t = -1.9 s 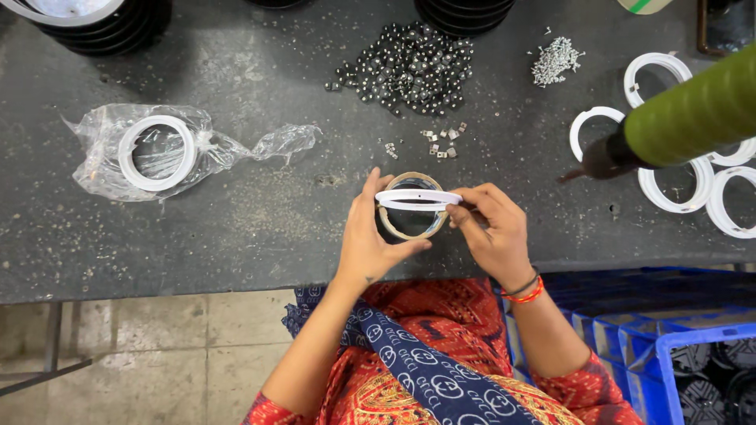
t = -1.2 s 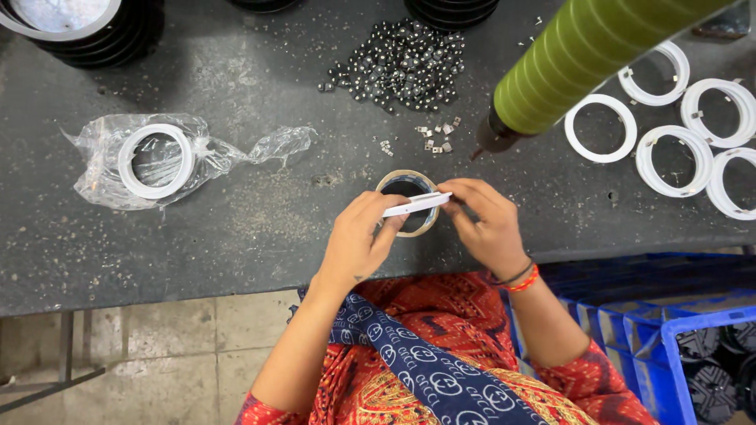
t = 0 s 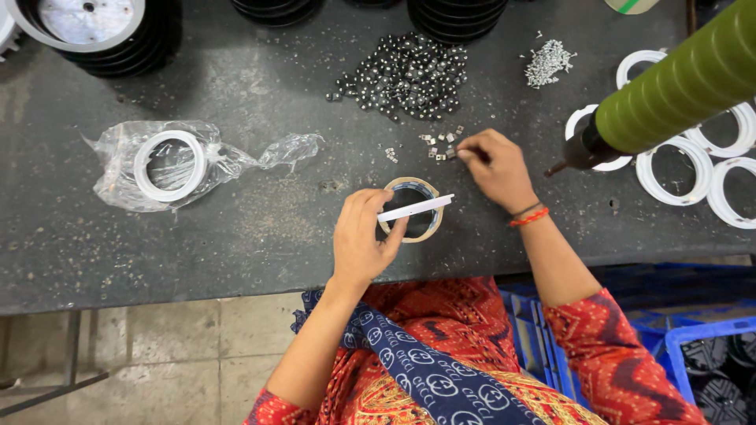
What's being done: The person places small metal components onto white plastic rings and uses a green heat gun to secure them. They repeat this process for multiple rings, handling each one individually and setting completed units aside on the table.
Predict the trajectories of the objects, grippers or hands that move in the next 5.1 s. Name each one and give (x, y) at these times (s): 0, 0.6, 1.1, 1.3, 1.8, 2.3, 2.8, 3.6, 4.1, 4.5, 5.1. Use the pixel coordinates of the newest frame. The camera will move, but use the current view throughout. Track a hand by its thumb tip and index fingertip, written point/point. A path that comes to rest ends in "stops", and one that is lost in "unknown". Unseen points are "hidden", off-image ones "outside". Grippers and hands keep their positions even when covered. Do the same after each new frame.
left hand: (403, 216)/(388, 194) (392, 227)/(365, 194) (368, 215)/(354, 196) (350, 207)/(346, 207) (350, 205)/(344, 202) (360, 215)/(347, 203) (346, 226)/(343, 220) (421, 253)/(422, 245) (433, 266)/(439, 264) (439, 261)/(447, 257) (434, 256)/(437, 254)
right hand: (461, 153)/(460, 148) (469, 152)/(470, 148) (468, 157)/(468, 150) (447, 172)/(454, 160) (446, 174)/(451, 171) (463, 176)/(465, 169) (490, 179)/(494, 176) (439, 254)/(441, 239) (447, 272)/(437, 256) (448, 265)/(449, 251) (455, 259)/(456, 245)

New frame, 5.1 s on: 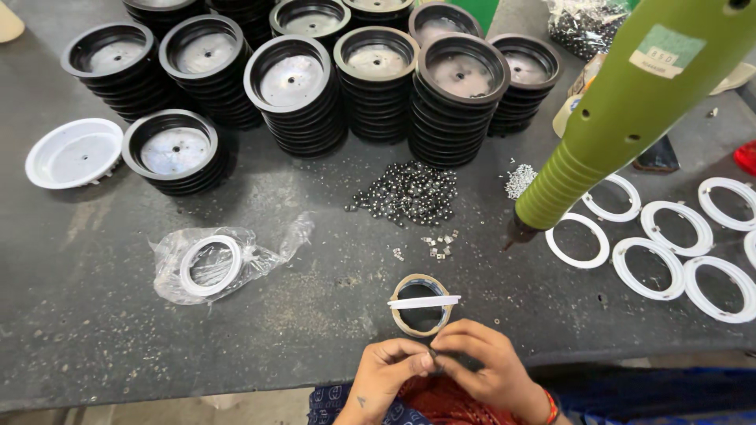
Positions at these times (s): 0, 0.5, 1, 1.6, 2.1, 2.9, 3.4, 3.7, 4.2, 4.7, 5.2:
white plastic ring assembly: (424, 302) (424, 292) (425, 315) (425, 312) (421, 310) (423, 306) (423, 304) (424, 315) (420, 315) stops
small metal clip: hidden (415, 337) (417, 321) (423, 315) (422, 312) (439, 342) (442, 333) (439, 330) (433, 325) (430, 324) (425, 321)
left hand: (425, 358)/(429, 357) (408, 345)/(416, 342) (410, 329)/(418, 322) (419, 325)/(427, 322) (416, 320)/(425, 320) (429, 356)/(417, 332) (420, 333)/(408, 284) (418, 328)/(419, 303) (428, 342)/(422, 305) (432, 336)/(427, 303) (429, 331)/(424, 302)
right hand: (441, 360)/(441, 346) (453, 304)/(457, 273) (449, 321)/(448, 304) (447, 317)/(447, 305) (444, 319)/(444, 307) (447, 344)/(445, 344) (457, 330)/(451, 333) (474, 320)/(467, 321) (445, 327)/(445, 319) (440, 323)/(447, 319) (439, 328)/(430, 316)

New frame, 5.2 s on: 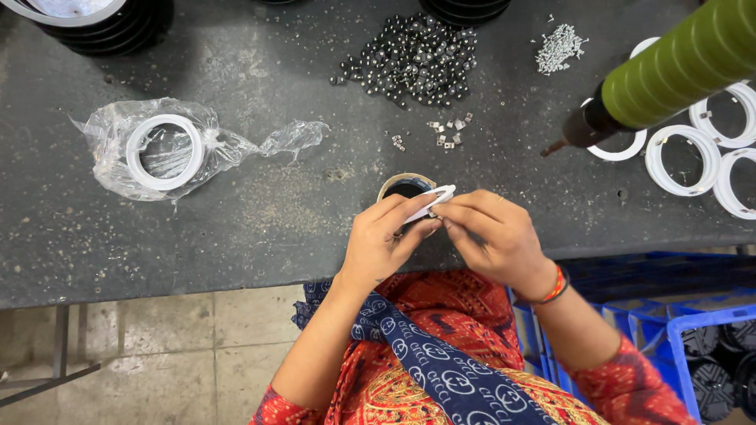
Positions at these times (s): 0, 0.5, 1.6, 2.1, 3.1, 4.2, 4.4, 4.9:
white plastic ring assembly: (422, 207) (422, 211) (421, 209) (424, 204) (420, 204) (405, 204) stops
small metal clip: (432, 214) hidden (428, 216) (432, 211) (430, 210) (414, 205) (412, 203) hidden
left hand: (435, 224)/(433, 191) (430, 227)/(432, 196) (431, 224)/(431, 195) (433, 219)/(432, 192) (432, 218)/(429, 193) (425, 210)/(421, 187) (424, 209)/(421, 184) (419, 211)/(415, 184)
right hand: (447, 222)/(439, 207) (447, 226)/(431, 213) (454, 211)/(444, 201) (413, 131)/(414, 124) (409, 131)/(410, 129) (443, 202)/(424, 192) (444, 201)/(422, 193) (437, 205)/(415, 194)

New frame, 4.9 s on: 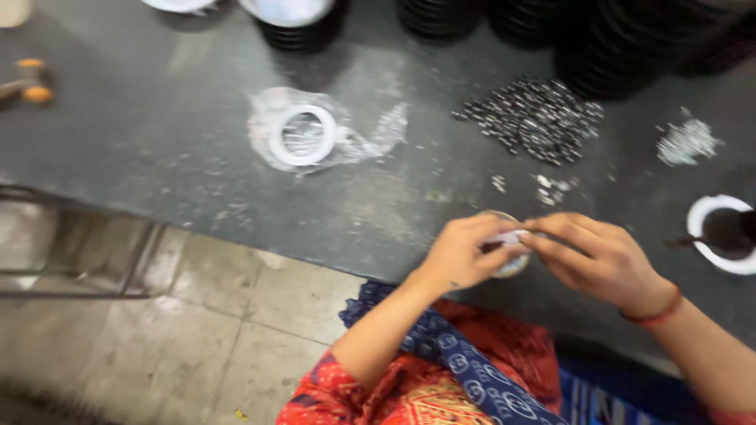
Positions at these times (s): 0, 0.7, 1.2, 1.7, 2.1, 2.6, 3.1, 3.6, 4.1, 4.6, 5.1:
white plastic ring assembly: (506, 238) (508, 237) (508, 236) (512, 235) (521, 234) (524, 233) (521, 232) (519, 232) (525, 235) (528, 231) (518, 243)
green electric screwdriver tool: (735, 233) (735, 233) (735, 233) (735, 233) outside outside outside outside outside stops
small metal clip: hidden hidden (520, 236) (519, 234) (526, 234) (535, 233) (532, 233) (537, 234) hidden hidden hidden
left hand: (519, 251)/(521, 226) (521, 254)/(521, 231) (522, 252)/(524, 231) (522, 250)/(527, 227) (531, 247)/(530, 227) (535, 244)/(536, 226) (537, 243)/(538, 225) (538, 244)/(537, 223) (487, 230)/(500, 209) (500, 232)/(506, 207) (488, 247)/(492, 232)
right hand: (539, 251)/(524, 233) (533, 250)/(521, 235) (535, 248)/(527, 234) (604, 203)/(638, 183) (718, 179)/(747, 165) (649, 190)/(675, 177) (616, 193)/(649, 183) (592, 196)/(636, 174) (558, 263)/(581, 218) (558, 244)/(563, 227) (546, 250)/(547, 232)

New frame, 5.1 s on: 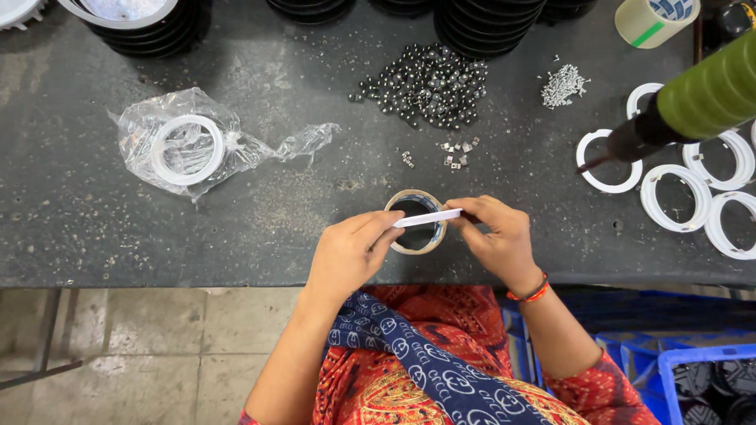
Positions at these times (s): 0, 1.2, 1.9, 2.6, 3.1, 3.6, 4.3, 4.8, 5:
white plastic ring assembly: (426, 218) (430, 216) (429, 211) (429, 213) (442, 212) (442, 211) (441, 216) (437, 209) (432, 209)
small metal clip: hidden hidden hidden hidden (448, 218) (449, 232) (439, 224) (431, 218) (430, 216)
left hand: (399, 230)/(399, 214) (386, 223)/(402, 217) (412, 216)/(418, 205) (411, 215)/(419, 205) (430, 223)/(438, 207) (429, 220)/(440, 202) (430, 222)/(440, 209) (421, 214)/(431, 207) (419, 211)/(431, 205)
right hand: (454, 218)/(450, 201) (483, 191)/(474, 186) (461, 158)/(458, 149) (488, 193)/(487, 185) (452, 229)/(453, 222) (460, 236)/(454, 231) (445, 234)/(438, 235) (430, 227)/(428, 222) (427, 219)/(428, 222)

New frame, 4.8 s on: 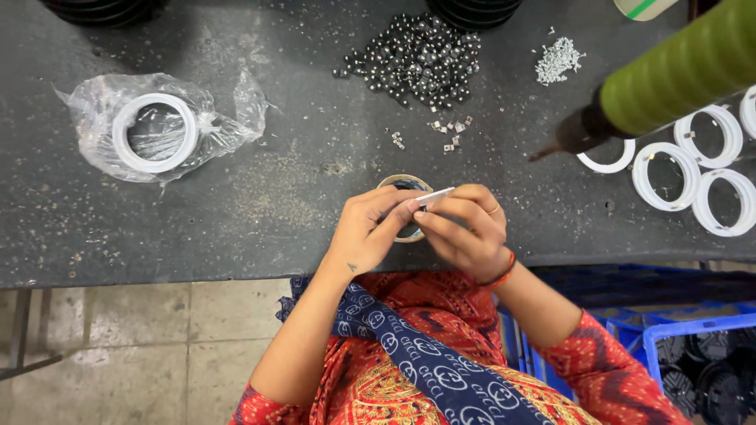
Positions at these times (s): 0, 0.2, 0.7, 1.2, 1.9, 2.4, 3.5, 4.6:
left hand: (411, 203)/(421, 195) (409, 200)/(421, 193) (417, 196)/(429, 187) (428, 218)/(429, 187) stops
right hand: (420, 217)/(418, 213) (417, 209)/(418, 213) (428, 199)/(433, 201) (431, 205)/(429, 195) (440, 212)/(426, 201) (441, 211)/(432, 197) stops

